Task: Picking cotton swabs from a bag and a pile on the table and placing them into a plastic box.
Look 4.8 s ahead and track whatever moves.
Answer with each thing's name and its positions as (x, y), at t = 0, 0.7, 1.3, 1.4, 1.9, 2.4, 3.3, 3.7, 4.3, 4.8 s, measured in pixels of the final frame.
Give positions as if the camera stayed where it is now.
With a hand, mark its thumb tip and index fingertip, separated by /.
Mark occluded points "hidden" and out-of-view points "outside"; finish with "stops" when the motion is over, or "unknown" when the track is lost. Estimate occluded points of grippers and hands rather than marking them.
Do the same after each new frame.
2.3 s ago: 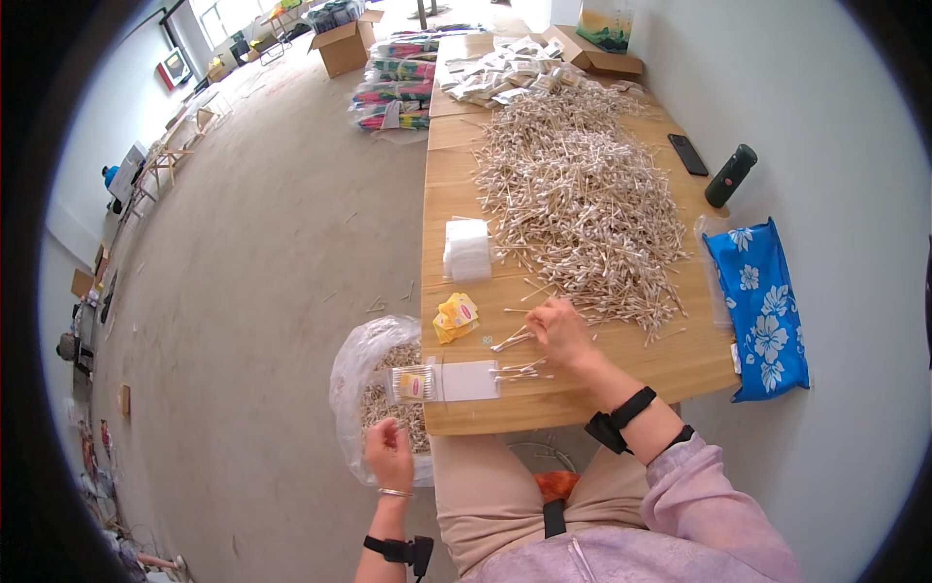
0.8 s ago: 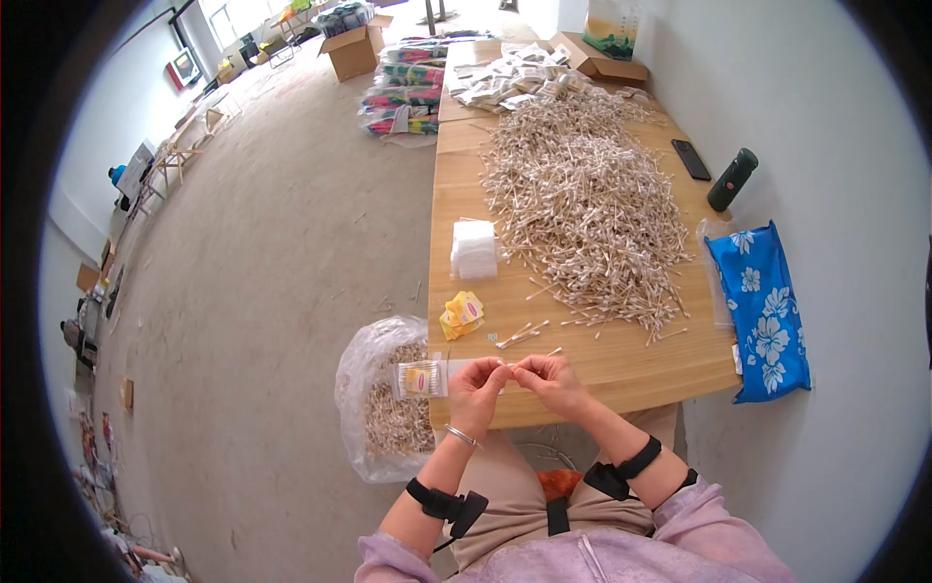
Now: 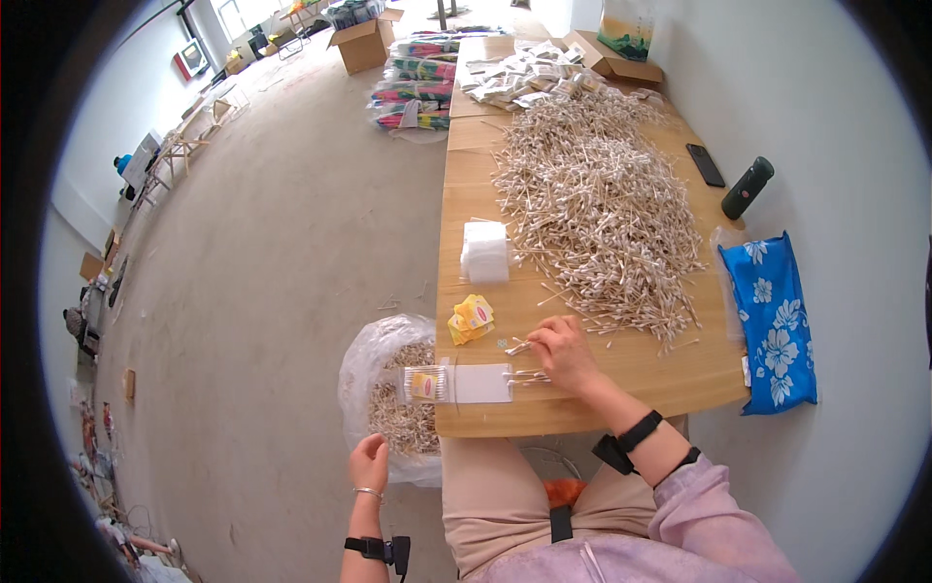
single cotton swab: hidden hidden hidden hidden (524, 383) (508, 404) (514, 411) (534, 398) hidden hidden
small cluster of cotton swabs: (520, 347) (532, 358) (536, 351) (537, 351) (542, 351) (542, 351) (542, 351) (542, 351) (532, 351) (524, 362)
left hand: (381, 444)/(372, 435) (517, 395)/(513, 374) (514, 392)/(508, 372) (514, 391)/(507, 370) (511, 368)/(512, 358) (501, 385)/(502, 390) (511, 396)/(508, 396) (506, 406)/(491, 382) (522, 385)/(502, 350) (517, 367)/(517, 362)
right hand: (535, 344)/(532, 339) (552, 379)/(549, 368) (553, 365)/(554, 360) (550, 370)/(550, 366) (538, 380)/(540, 379) (514, 410)/(516, 409) (515, 411)/(514, 415) (542, 402)/(546, 397) (550, 347)/(551, 345) (534, 374)/(536, 371)

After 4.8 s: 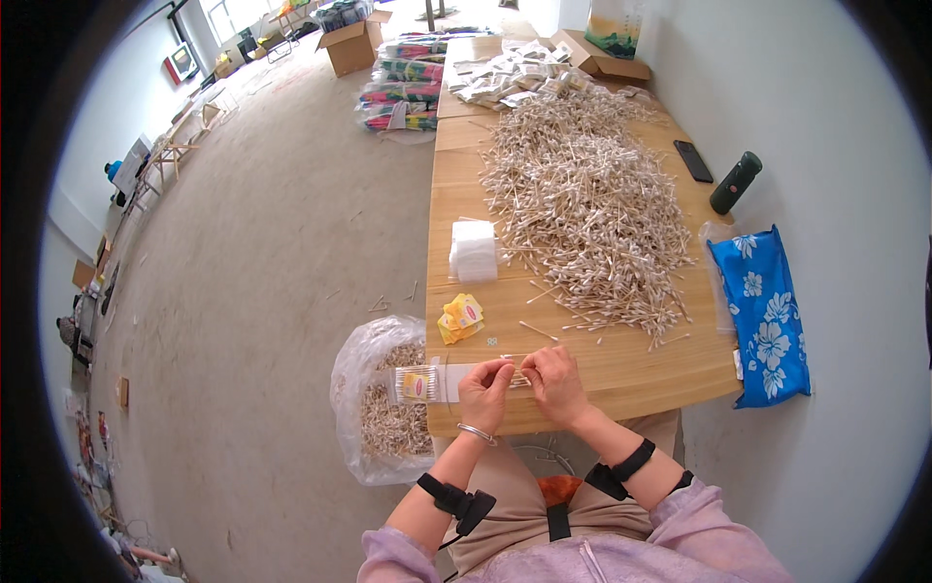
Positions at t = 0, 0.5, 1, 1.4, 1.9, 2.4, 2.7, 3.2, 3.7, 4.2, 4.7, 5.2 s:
bunch of cotton swabs: (520, 380) (520, 380) (528, 373) (526, 373) (524, 371) (532, 372) (535, 371) stops
left hand: (509, 365)/(509, 360) (511, 358)/(508, 358) (518, 386)/(509, 375) (526, 385)/(511, 345) (525, 383)/(509, 345) (533, 387)/(521, 350) (531, 386)/(521, 350) (540, 388)/(538, 364) (535, 371)/(522, 341) (535, 388)/(527, 362) (539, 368)/(535, 345) (531, 363)/(530, 347)
right hand: (526, 371)/(528, 369) (528, 374)/(532, 368) (547, 370)/(545, 370) (544, 352)/(545, 348) (540, 344)/(533, 340) (550, 362)/(549, 339) (557, 363)/(562, 334) (595, 331)/(594, 323) (567, 331)/(567, 326) (569, 354)/(572, 350) (571, 365)/(574, 358) (573, 356)/(575, 351)

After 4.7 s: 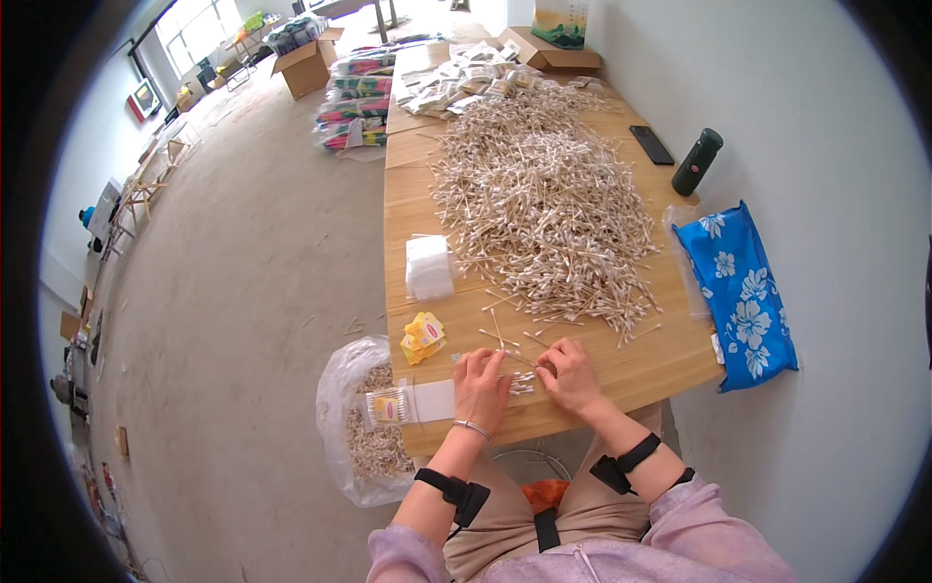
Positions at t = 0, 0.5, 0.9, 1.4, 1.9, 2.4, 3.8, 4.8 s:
bunch of cotton swabs: (518, 383) (518, 383) (518, 383) (518, 383) (518, 383) (518, 383) (495, 377) (500, 380)
single cotton swab: (518, 359) (518, 359) (509, 364) (426, 390) hidden hidden hidden hidden
left hand: (509, 378)/(501, 356) (499, 374)/(497, 357) (494, 362)/(492, 354) (406, 392)/(404, 384) (346, 461)/(337, 454) (384, 442)/(371, 426) (472, 391)/(462, 365) (471, 392)/(461, 366)
right hand: (541, 370)/(543, 363) (542, 361)/(543, 356) (541, 360)/(543, 357) (539, 352)/(538, 347) (526, 356)/(528, 354) (538, 366)/(536, 361) (501, 406)/(505, 364) (520, 399)/(517, 372)

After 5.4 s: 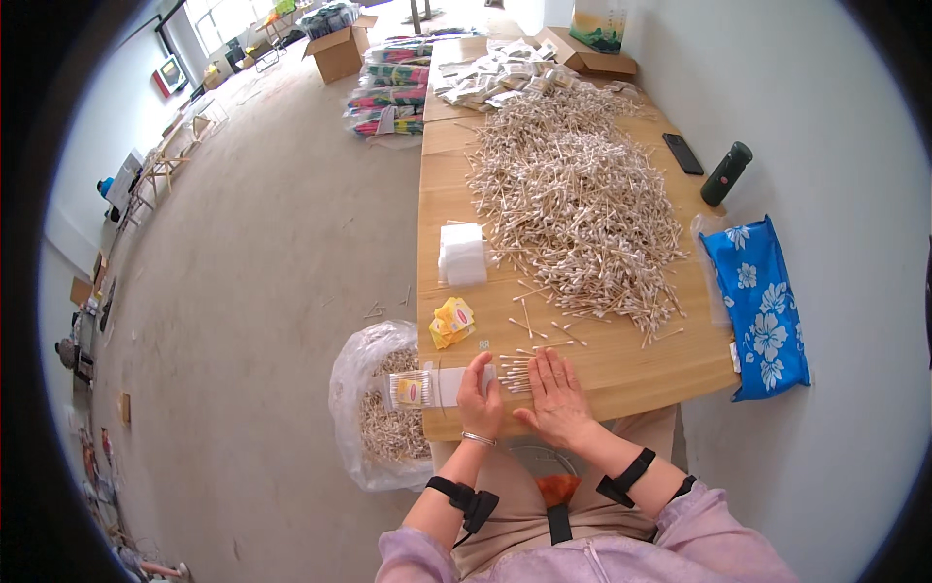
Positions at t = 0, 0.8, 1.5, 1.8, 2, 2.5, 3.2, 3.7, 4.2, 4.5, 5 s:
left hand: (492, 379)/(485, 354) (492, 382)/(485, 356) (496, 378)/(487, 355) (508, 370)/(497, 353) (517, 366)/(510, 363) (503, 388)/(500, 392) (394, 449)/(360, 424) (486, 399)/(478, 365) (488, 363)/(474, 334) (479, 359)/(468, 335) (480, 360)/(476, 340)
right hand: (517, 413)/(536, 359) (538, 359)/(540, 357) (542, 357)/(542, 356) (538, 362)/(541, 358) (528, 369)/(533, 364) (537, 393)/(538, 389) (531, 396)/(535, 368) (512, 411)/(529, 357) (534, 370)/(534, 346) (530, 368)/(524, 353) (543, 361)/(539, 341)

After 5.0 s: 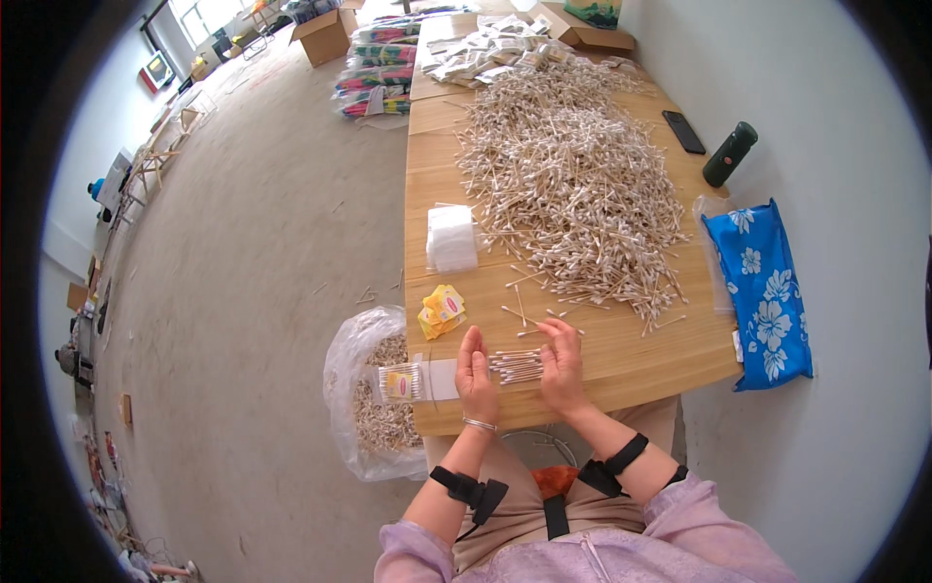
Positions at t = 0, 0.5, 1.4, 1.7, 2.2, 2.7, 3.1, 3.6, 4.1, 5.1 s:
right hand: (538, 351)/(534, 330) (516, 379)/(529, 335) (510, 410)/(517, 358) (511, 398)/(517, 347) (506, 410)/(511, 354) (520, 375)/(516, 341) (538, 361)/(535, 340) (536, 360)/(531, 337) (540, 364)/(535, 338) (539, 358)/(540, 332)

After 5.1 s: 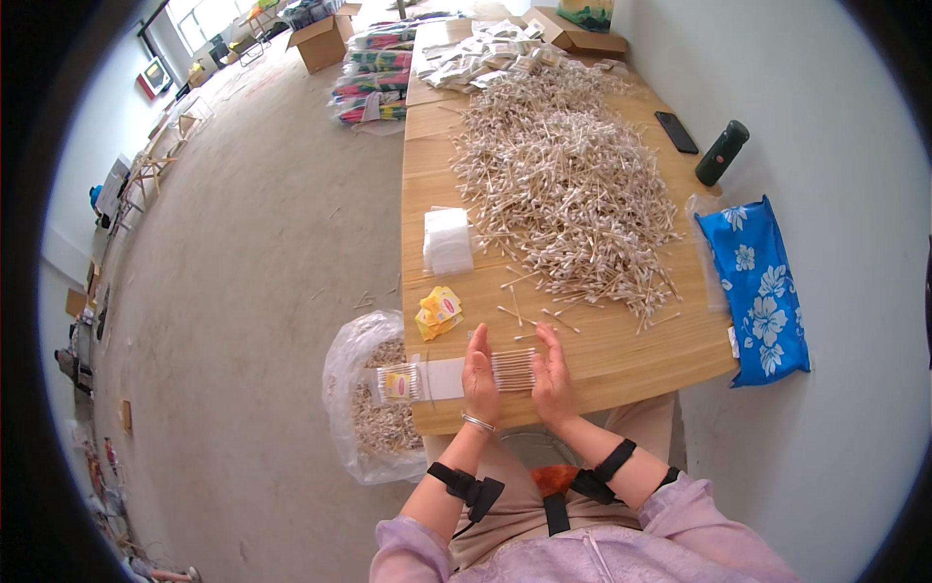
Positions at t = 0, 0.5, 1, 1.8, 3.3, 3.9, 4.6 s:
right hand: (536, 356)/(537, 331) (548, 355)/(544, 333) (533, 336)/(530, 333) (526, 360)/(529, 325) (526, 355)/(532, 318) (505, 400)/(523, 342) (507, 400)/(520, 341)

